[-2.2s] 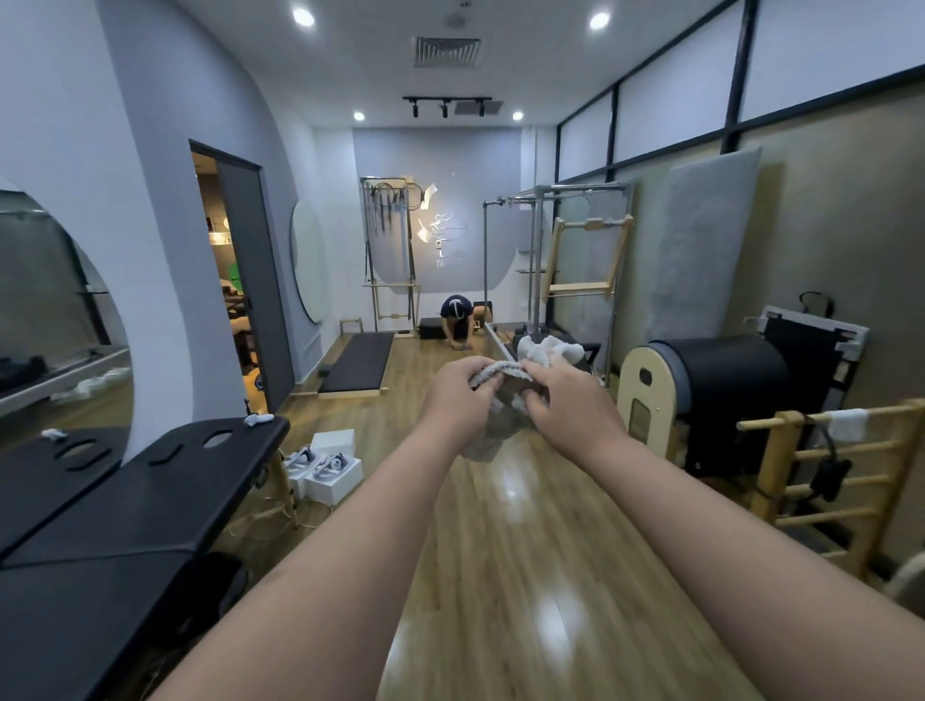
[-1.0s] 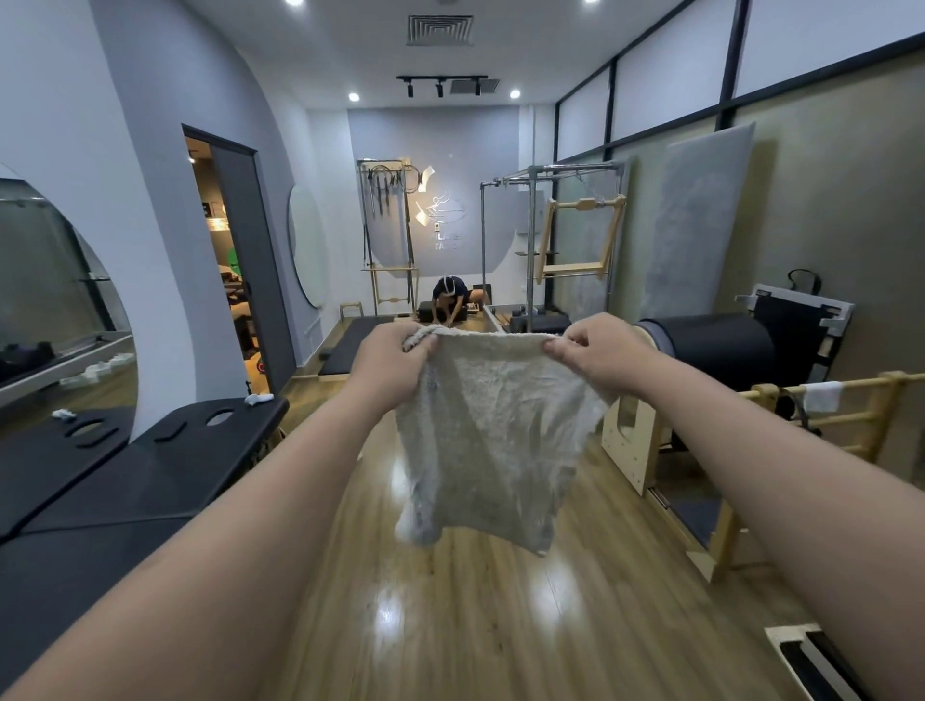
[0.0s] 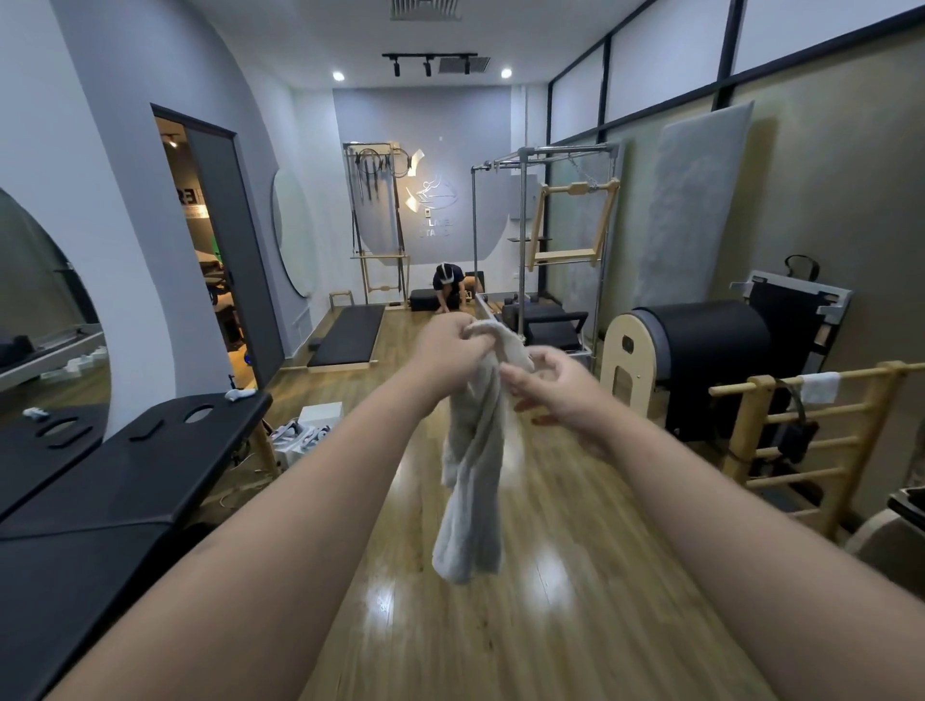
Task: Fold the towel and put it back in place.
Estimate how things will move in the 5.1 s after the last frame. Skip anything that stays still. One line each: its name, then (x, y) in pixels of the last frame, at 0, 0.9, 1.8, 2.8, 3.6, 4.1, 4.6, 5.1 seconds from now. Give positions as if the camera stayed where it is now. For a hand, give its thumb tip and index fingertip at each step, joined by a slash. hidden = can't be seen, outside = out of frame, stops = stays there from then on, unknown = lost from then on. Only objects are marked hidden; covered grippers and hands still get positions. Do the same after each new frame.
small light gray towel: (474, 455) (436, 455) (490, 477) (504, 529) (514, 504) (537, 484) (558, 484) (516, 444)
left hand: (485, 333)/(482, 351) (355, 328)/(363, 353) (403, 420)/(412, 428) (505, 425)/(510, 407) (485, 438)/(466, 405) (506, 438)/(502, 438) (500, 448)/(496, 452) (474, 373)/(488, 394)
right hand: (495, 382)/(506, 377) (515, 450)/(517, 460) (525, 395)/(519, 400) (501, 399)/(496, 407) (525, 413)/(504, 390) (546, 401)/(516, 384) (568, 405)/(538, 390) (573, 374)/(552, 364)

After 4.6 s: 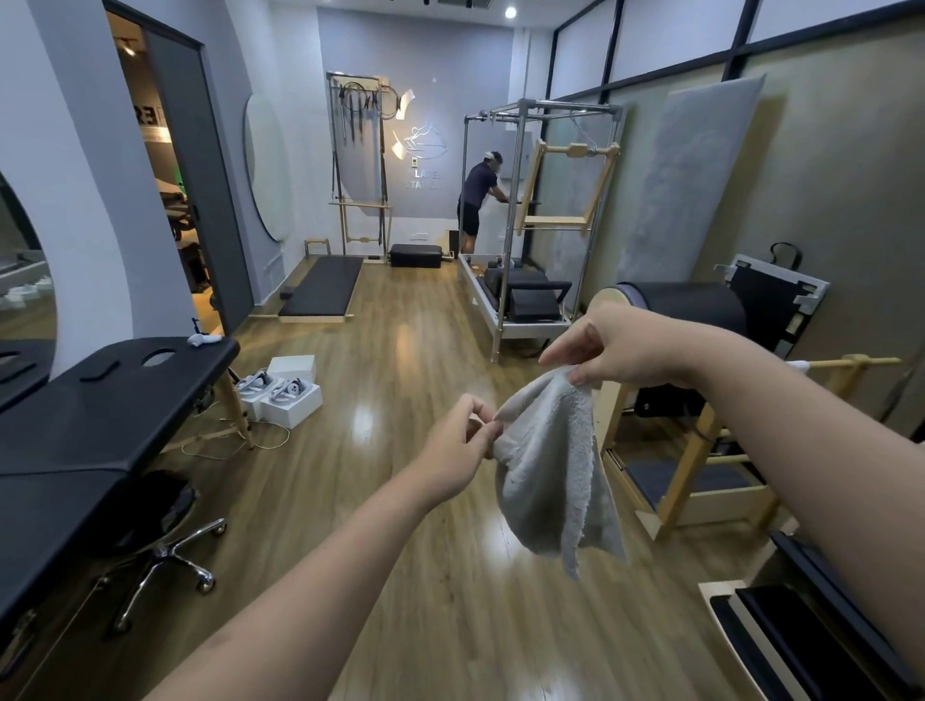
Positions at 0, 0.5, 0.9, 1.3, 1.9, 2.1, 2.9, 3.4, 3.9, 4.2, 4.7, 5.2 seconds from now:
small light gray towel: (552, 463) (512, 418) (557, 420) (539, 414) (561, 426) (522, 408) (496, 363) (479, 368) (525, 406) (547, 416) (561, 379) (584, 381)
left hand: (492, 420)/(488, 424) (472, 339)/(485, 363) (513, 384)/(489, 385) (502, 348)/(490, 347) (570, 344)/(546, 354) (555, 316)/(526, 338) (414, 294)/(413, 307) (420, 257)/(413, 281) (529, 330)/(526, 359) (548, 362)/(572, 362) (546, 351)/(536, 337) (584, 327)/(574, 320)
right hand: (571, 380)/(540, 363) (579, 348)/(557, 335) (573, 321)/(549, 306) (597, 329)/(573, 312) (563, 325)/(549, 287) (549, 390)/(554, 340) (570, 332)/(574, 354) (555, 340)/(554, 359) (524, 326)/(520, 335) (527, 330)/(525, 334) (592, 336)/(558, 315) (622, 354)/(613, 337)

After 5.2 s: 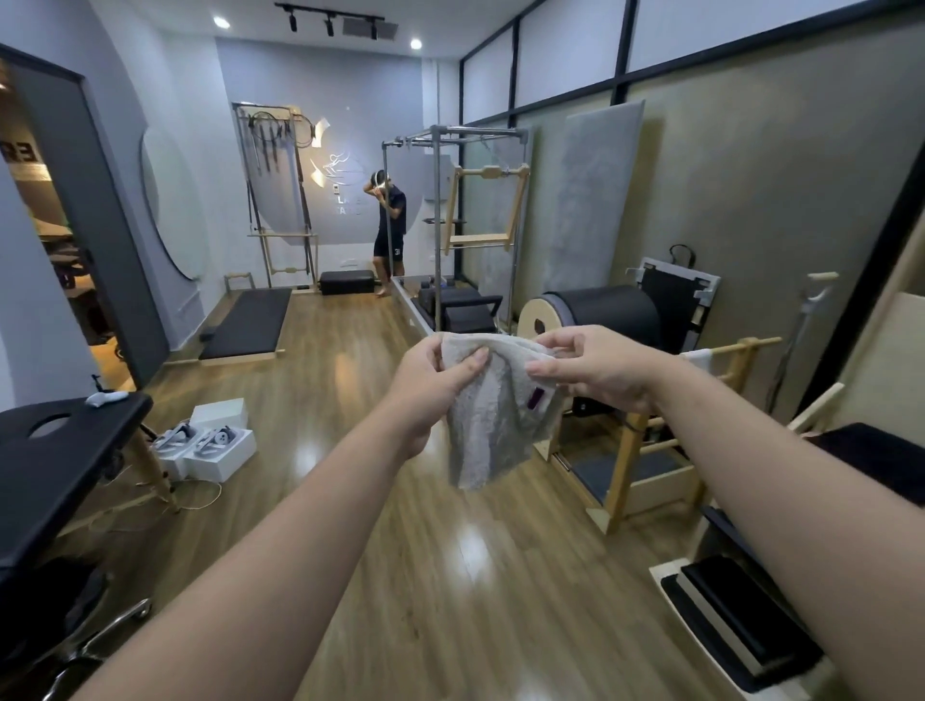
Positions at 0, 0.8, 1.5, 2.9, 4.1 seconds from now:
small light gray towel: (497, 405) (829, 443) outside (894, 421) (852, 449)
left hand: (490, 352)/(482, 345) (846, 361)/(834, 368) outside (881, 392)/(882, 404) (838, 433)/(838, 435)
right hand: (526, 376)/(520, 358) (906, 389)/(893, 380) outside outside (875, 451)/(873, 451)

